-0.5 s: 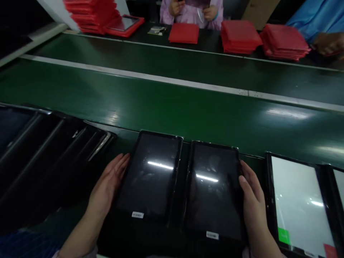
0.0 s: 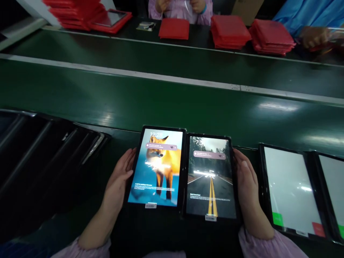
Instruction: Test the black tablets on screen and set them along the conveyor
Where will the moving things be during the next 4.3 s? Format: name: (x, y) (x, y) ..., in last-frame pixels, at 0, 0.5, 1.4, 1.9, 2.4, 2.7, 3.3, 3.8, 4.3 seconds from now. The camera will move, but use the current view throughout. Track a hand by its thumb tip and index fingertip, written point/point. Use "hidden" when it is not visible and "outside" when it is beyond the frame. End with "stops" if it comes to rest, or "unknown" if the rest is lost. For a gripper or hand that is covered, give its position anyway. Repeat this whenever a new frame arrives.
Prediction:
left hand: (134, 166)/(131, 150) (138, 143)/(135, 132) (141, 198)/(130, 164) (139, 197)/(129, 165) (142, 195)/(128, 163) (142, 194)/(128, 162) (143, 194)/(130, 163) (144, 190)/(130, 162) (143, 189)/(130, 162)
right hand: (240, 157)/(231, 150) (229, 192)/(220, 197) (223, 217)/(224, 233) (228, 225)/(233, 245) (225, 206)/(224, 216) (226, 223)/(224, 238) (224, 214)/(227, 230) (220, 225)/(226, 240) (220, 210)/(214, 216)

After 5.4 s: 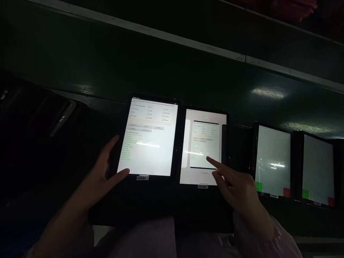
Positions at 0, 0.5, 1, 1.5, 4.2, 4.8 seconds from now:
left hand: (130, 161)/(115, 135) (132, 159)/(115, 136) (138, 169)/(106, 133) (133, 164)/(104, 129) unknown
right hand: (215, 168)/(205, 170) (220, 174)/(219, 189) (222, 176)/(216, 186) (216, 186)/(209, 193) (211, 154)/(198, 154) (234, 145)/(221, 143)

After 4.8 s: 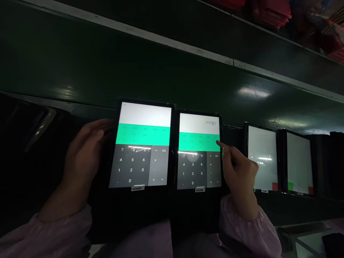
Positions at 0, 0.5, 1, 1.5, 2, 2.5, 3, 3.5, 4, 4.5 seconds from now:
left hand: (106, 130)/(108, 123) (107, 129)/(109, 122) (105, 133)/(112, 120) (111, 140)/(114, 122) (121, 145)/(116, 121) (117, 145)/(115, 121) (114, 142)/(116, 122) (116, 130)/(118, 113) (119, 120)/(119, 105) (117, 124)/(117, 108)
right hand: (226, 148)/(213, 146) (221, 148)/(209, 146) (162, 147)/(157, 139) (156, 145)/(151, 139) (129, 165)/(126, 160) (152, 148)/(149, 140) (169, 142)/(162, 135) (203, 135)/(195, 136) (215, 141)/(203, 147) (183, 158)/(173, 158)

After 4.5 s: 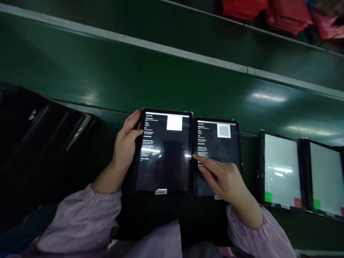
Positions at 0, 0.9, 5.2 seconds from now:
left hand: (142, 129)/(144, 115) (141, 122)/(142, 108) (118, 173)/(122, 157)
right hand: (202, 164)/(192, 163) (219, 135)/(212, 140) (276, 194)/(249, 169)

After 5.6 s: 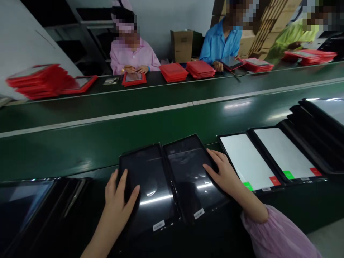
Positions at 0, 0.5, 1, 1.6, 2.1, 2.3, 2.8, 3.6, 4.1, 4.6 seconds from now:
black tablet: (148, 188) (145, 194) (143, 194) (144, 196) (145, 191) (146, 190) (146, 188) (146, 185) stops
black tablet: (193, 178) (196, 173) (195, 173) (195, 172) (192, 171) stops
left hand: (134, 181)/(127, 169) (159, 149)/(156, 143) (160, 148)/(156, 142) (108, 188)/(116, 184) (130, 182)/(123, 170) (131, 183)/(123, 170) (124, 168)/(124, 165) (127, 211)/(118, 194) (131, 220)/(118, 198) (131, 221)/(118, 197)
right hand: (203, 162)/(201, 149) (198, 150)/(197, 140) (198, 149)/(199, 138) (212, 154)/(201, 148) (216, 151)/(206, 147) (224, 150)/(218, 144) (208, 177)/(199, 180) (210, 197)/(200, 203) (204, 190)/(197, 189) (195, 189)/(187, 187)

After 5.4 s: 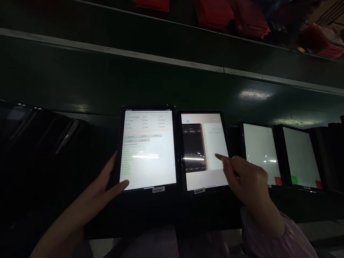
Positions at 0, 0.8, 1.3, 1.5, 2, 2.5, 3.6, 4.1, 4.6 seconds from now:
left hand: (127, 173)/(116, 151) (124, 170)/(109, 150) (126, 168)/(109, 149) (126, 170)/(114, 150) (130, 173)/(117, 149) (131, 178)/(110, 148) (120, 157)/(110, 145) (113, 145)/(111, 140) unknown
right hand: (224, 158)/(212, 161) (212, 162)/(202, 159) (219, 175)/(210, 183) (220, 177)/(209, 182) (199, 185)/(192, 186) (205, 183)/(196, 185) (222, 146)/(212, 141) (223, 143)/(214, 139) (202, 159)/(193, 156)

